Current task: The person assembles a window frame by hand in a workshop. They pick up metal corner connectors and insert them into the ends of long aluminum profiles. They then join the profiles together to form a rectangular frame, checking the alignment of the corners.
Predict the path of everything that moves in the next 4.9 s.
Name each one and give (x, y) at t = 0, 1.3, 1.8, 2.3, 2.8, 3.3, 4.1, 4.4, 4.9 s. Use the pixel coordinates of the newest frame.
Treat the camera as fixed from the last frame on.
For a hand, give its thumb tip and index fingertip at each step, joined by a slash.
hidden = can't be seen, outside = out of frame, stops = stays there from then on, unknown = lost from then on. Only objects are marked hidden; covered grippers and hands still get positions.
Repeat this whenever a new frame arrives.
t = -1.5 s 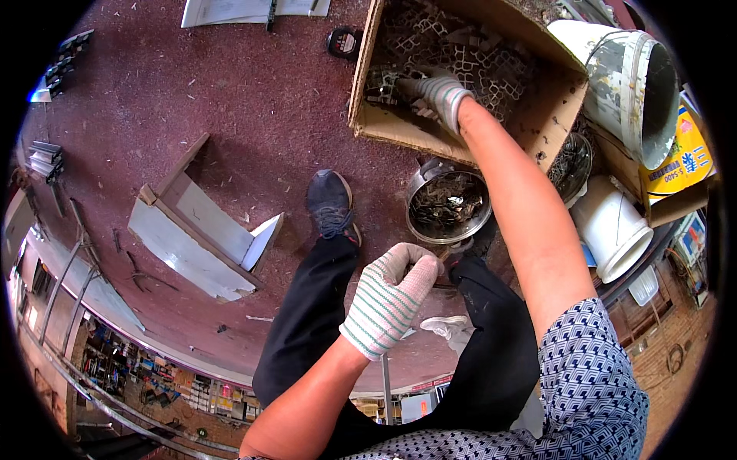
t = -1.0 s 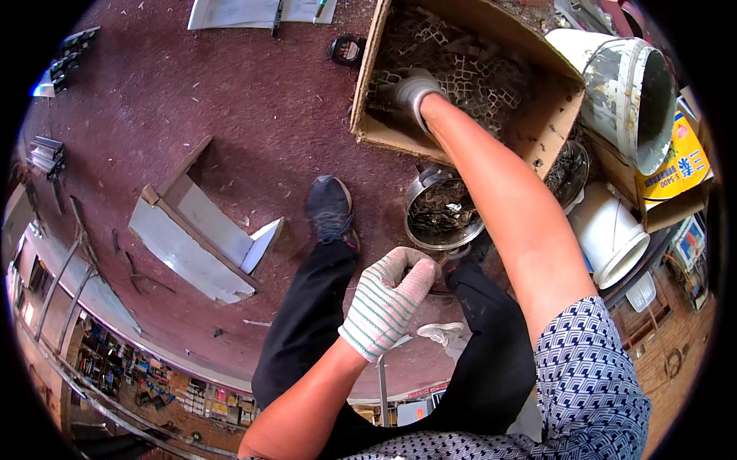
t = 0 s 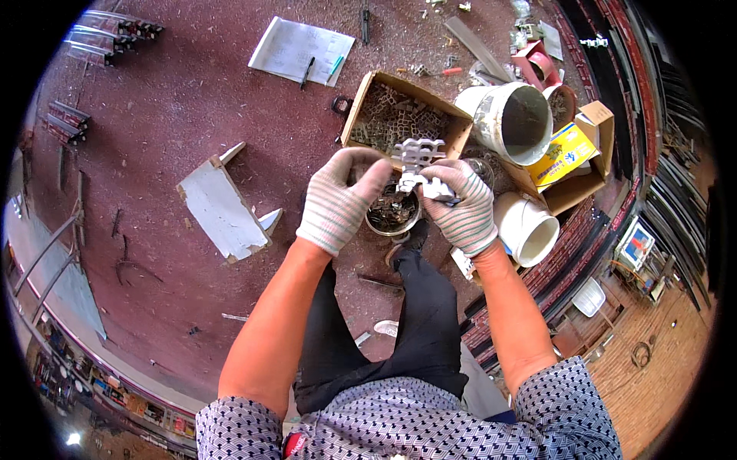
bunch of metal corner connectors: (423, 168) (511, 212) (531, 248) (133, 388) (87, 370) (110, 422) (103, 430) (68, 378) (67, 366)
long black aluminum profile: hidden (108, 413) (108, 413) (108, 413) (108, 413) (108, 413) (108, 413) (108, 413) (104, 379)
left hand: (386, 169)/(378, 164) (360, 211)/(364, 208) (386, 225)/(384, 204) (87, 372)/(116, 344) (89, 376)/(100, 362) (107, 418)/(116, 411) (135, 403)/(141, 398) (140, 380)/(139, 372) (120, 376)/(117, 365)
right hand: (425, 196)/(428, 173) (522, 232)/(523, 214) (541, 262)/(547, 242) (147, 411)/(134, 374) (91, 391)/(79, 367) (128, 447)/(103, 422) (103, 425)/(98, 432) (65, 375)/(62, 374) (67, 365)/(63, 365)

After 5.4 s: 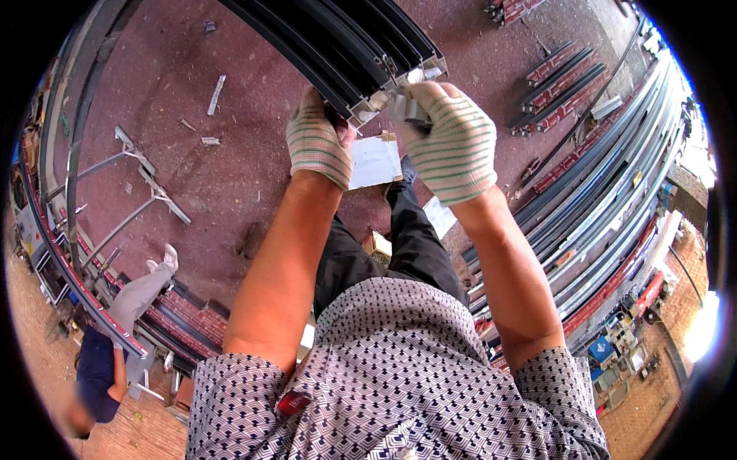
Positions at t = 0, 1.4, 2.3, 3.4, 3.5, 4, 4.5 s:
bunch of metal corner connectors: (408, 106) (383, 139) hidden hidden hidden (373, 147) (391, 141)
silver metal corner connector: hidden (406, 182) (374, 125) (353, 114) stops
long black aluminum profile: (317, 52) (288, 39) (311, 48) (305, 50) (301, 48) (301, 26) (301, 26)
left hand: (314, 84)/(329, 90) (365, 132)/(370, 146) (312, 86)/(323, 93) (313, 84)/(329, 85) (310, 86)/(329, 85) (358, 140)/(366, 151) (378, 131)/(383, 142)
right hand: (404, 115)/(408, 92) (399, 198)/(408, 185) (383, 148)/(395, 134) (356, 139)/(367, 134) (356, 137)/(364, 125) (414, 169)/(409, 151) (413, 179)/(429, 150)

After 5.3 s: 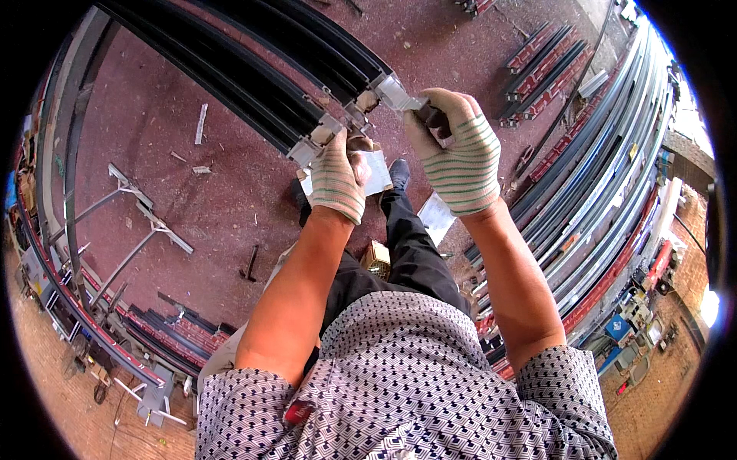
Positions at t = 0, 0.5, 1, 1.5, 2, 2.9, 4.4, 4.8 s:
bunch of metal corner connectors: (362, 143) hidden hidden hidden (249, 140) (195, 97) hidden hidden
silver metal corner connector: (398, 97) (396, 93) (392, 91) (380, 94) (381, 96) (386, 60) (395, 45) (395, 45)
long black aluminum profile: (305, 41) (304, 45) (307, 47) (310, 54) (291, 40) (292, 12) (321, 3) (331, 7)
left hand: (342, 125)/(351, 133) (340, 108)/(360, 107) (361, 115)/(368, 116) (345, 106)/(361, 113) (237, 143)/(250, 148) (165, 112)/(199, 110) (311, 38)/(310, 6) (307, 28)/(314, 9)
right hand: (415, 122)/(429, 99) (414, 120)/(429, 98) (407, 116)/(415, 92) (393, 120)/(405, 94) (408, 122)/(392, 72) (388, 81)/(384, 35) (403, 101)/(412, 87) (405, 102)/(411, 89)

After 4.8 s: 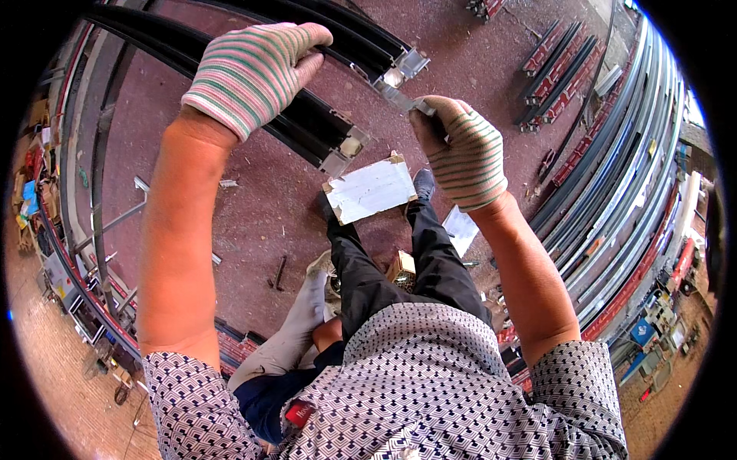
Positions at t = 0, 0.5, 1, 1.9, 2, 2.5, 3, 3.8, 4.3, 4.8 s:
silver metal corner connector: (404, 101) (400, 99) (390, 90) (381, 85) (381, 85) (381, 85) (381, 85) (381, 85) hidden hidden
long black aluminum profile: (340, 32) (341, 30) (339, 31) (119, 61) stops
lit cigarette: hidden hidden hidden hidden hidden hidden hidden hidden outside (285, 402)
left hand: (319, 53)/(324, 34) (316, 56)/(322, 33) (315, 58)/(321, 33) (306, 43)/(307, 23) (248, 47)/(250, 30) (308, 268)/(318, 269) (326, 242)/(333, 245) (327, 289)/(332, 285) (383, 306)/(394, 300) (366, 308)/(377, 302)
right hand: (419, 120)/(424, 108) (411, 117)/(419, 111) (403, 111)/(411, 94) (452, 139)/(456, 128) (452, 171)/(454, 165) (478, 224)/(478, 223) unknown

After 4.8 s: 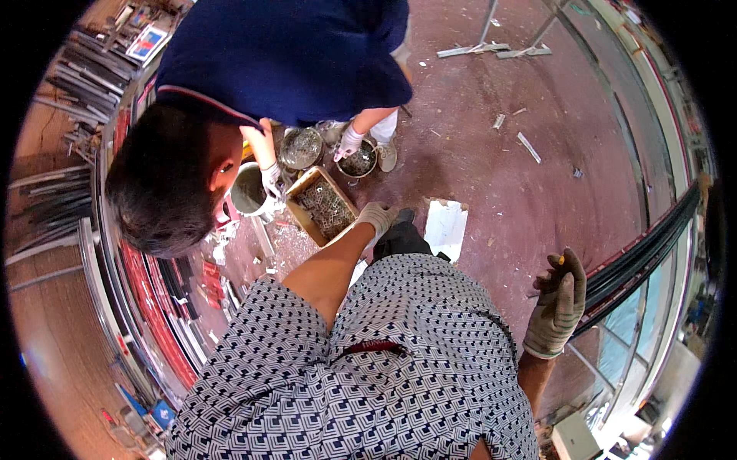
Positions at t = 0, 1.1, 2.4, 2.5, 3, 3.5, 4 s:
lit cigarette: (557, 261) (539, 237) (539, 237) (540, 238) (538, 238) (542, 232) (598, 291)
left hand: (399, 209)/(390, 215) (364, 217)/(366, 227) (321, 150)/(326, 154) (321, 147)/(326, 153) (316, 138)/(321, 146) (370, 191)/(373, 198) (391, 187)/(390, 193)
right hand: (573, 277)/(569, 253) (554, 248)/(550, 226) (552, 247)/(548, 228) (552, 247)/(549, 229) (551, 247)/(546, 230) (546, 248)/(551, 227) (570, 313)/(590, 298)

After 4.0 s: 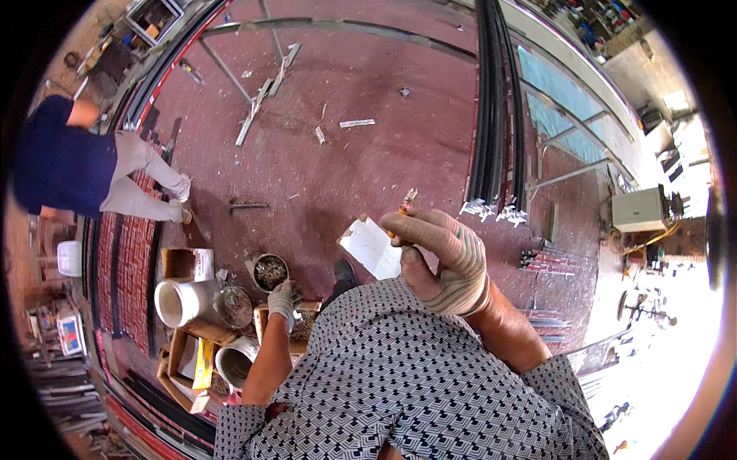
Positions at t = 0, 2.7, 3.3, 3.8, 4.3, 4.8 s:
long black aluminum profile with red film: (155, 67) (155, 67) (155, 67) (155, 67) (155, 67) (189, 28)
left hand: (288, 279)/(294, 282) (47, 342)/(40, 281) (26, 264)/(28, 222) (79, 77)/(83, 69) (107, 16)/(108, 16) (159, 76)/(152, 75)
right hand: (411, 246)/(397, 224) (393, 243)/(397, 245) (389, 234)/(391, 237) (376, 193)/(383, 195) (350, 119)/(352, 125) (366, 158)/(373, 159)

